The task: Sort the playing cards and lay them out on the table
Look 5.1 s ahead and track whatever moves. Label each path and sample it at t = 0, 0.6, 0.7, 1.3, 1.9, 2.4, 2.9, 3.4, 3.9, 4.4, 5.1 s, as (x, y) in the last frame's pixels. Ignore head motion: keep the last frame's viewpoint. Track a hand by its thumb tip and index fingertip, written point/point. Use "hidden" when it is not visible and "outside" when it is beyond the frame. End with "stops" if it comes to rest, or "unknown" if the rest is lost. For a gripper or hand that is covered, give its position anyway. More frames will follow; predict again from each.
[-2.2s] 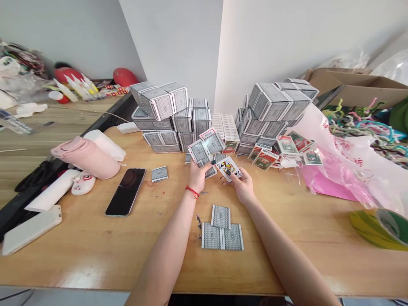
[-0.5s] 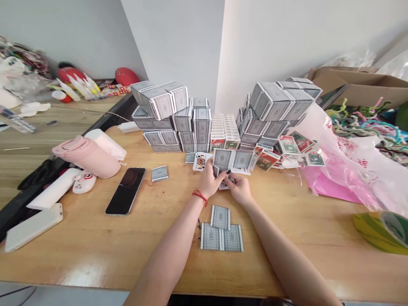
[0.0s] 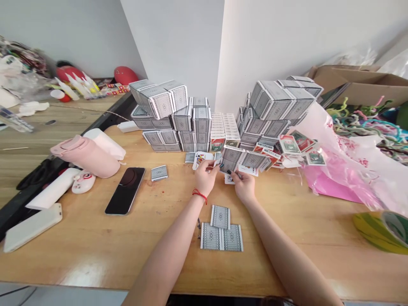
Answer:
left hand: (219, 166)/(218, 164) (222, 169)/(222, 168) (223, 170)/(222, 170) (226, 173)/(225, 169) (230, 177)/(230, 168) (228, 172)/(232, 171) (226, 172)/(231, 169) (222, 167)/(220, 157) (224, 170)/(225, 168) (222, 166)/(223, 163) (231, 177)/(232, 164)

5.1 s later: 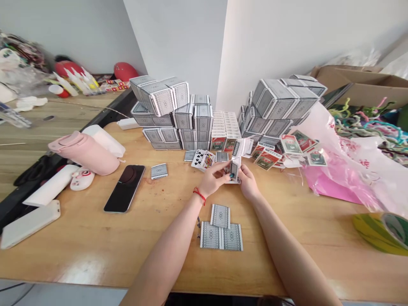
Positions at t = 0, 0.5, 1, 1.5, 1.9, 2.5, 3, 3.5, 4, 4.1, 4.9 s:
interlocked folded playing cards: (238, 156) (242, 161) (246, 163) (234, 159) (237, 159) (233, 159) stops
left hand: (232, 176)/(232, 163) (235, 178)/(237, 167) (239, 182)/(239, 169) (227, 170)/(228, 160) (228, 173)/(228, 163) (227, 173)/(229, 165) (230, 179)/(230, 166) (232, 176)/(226, 165) (226, 165)/(229, 169) (225, 165)/(228, 170) (229, 169)/(234, 169)

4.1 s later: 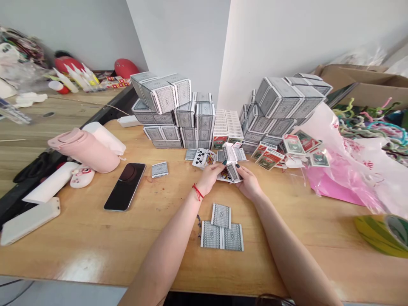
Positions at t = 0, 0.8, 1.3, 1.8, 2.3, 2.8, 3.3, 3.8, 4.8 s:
left hand: (227, 164)/(230, 169) (231, 168)/(235, 168) (233, 170)/(237, 167) (233, 171)/(237, 167) (231, 170)/(236, 168) (234, 171)/(237, 169) (235, 176)/(236, 171) (235, 179)/(233, 168) (232, 172)/(235, 168)
right hand: (236, 167)/(233, 168) (237, 166)/(234, 168) (237, 166)/(233, 168) (236, 167)/(232, 168) (235, 167)/(231, 168) (234, 167)/(231, 170) (237, 166)/(233, 165) (239, 169)/(232, 168) (235, 172)/(237, 180)

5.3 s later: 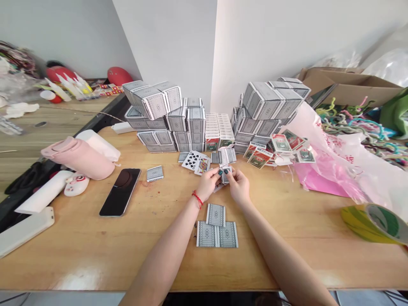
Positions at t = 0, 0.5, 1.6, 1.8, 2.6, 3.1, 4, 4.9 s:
interlocked folded playing cards: (224, 162) (223, 162) (225, 162) (225, 162) (226, 163) (230, 158) (233, 159) (229, 162)
folded face card: (219, 186) (219, 186) (219, 186) (219, 186) (219, 186) (219, 186) (211, 171) (203, 166)
left hand: (225, 173)/(228, 167) (222, 173)/(226, 171) (226, 177)/(229, 175) (224, 177)/(229, 175) (224, 173)/(224, 166) (224, 183)/(216, 170) (226, 185)/(216, 172) (200, 160)/(198, 158)
right hand: (228, 172)/(231, 180) (225, 174)/(228, 180) (226, 173)/(229, 180) (226, 173)/(229, 179) (229, 172)/(229, 177) (238, 168)/(232, 165) (237, 169)/(233, 160) (238, 172)/(228, 160)

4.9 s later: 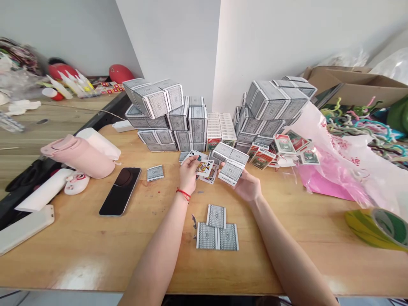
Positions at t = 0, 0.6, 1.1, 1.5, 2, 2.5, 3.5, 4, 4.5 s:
right hand: (239, 173)/(229, 161) (236, 178)/(234, 167) (234, 177)/(232, 167) (234, 177)/(231, 167) (233, 178)/(230, 168) (234, 176)/(232, 167) stops

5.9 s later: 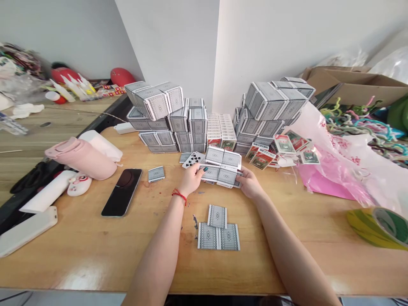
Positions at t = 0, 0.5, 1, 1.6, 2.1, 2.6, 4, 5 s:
interlocked folded playing cards: (224, 165) (222, 168) (222, 167) (222, 167) (217, 164) (219, 162) (218, 182) (217, 185)
left hand: (207, 169)/(205, 175) (209, 170)/(206, 176) (213, 173)/(210, 179) (220, 176)/(218, 179) (218, 172)/(218, 168) (221, 172)/(217, 174) (211, 173)/(210, 163) (218, 173)/(215, 171)

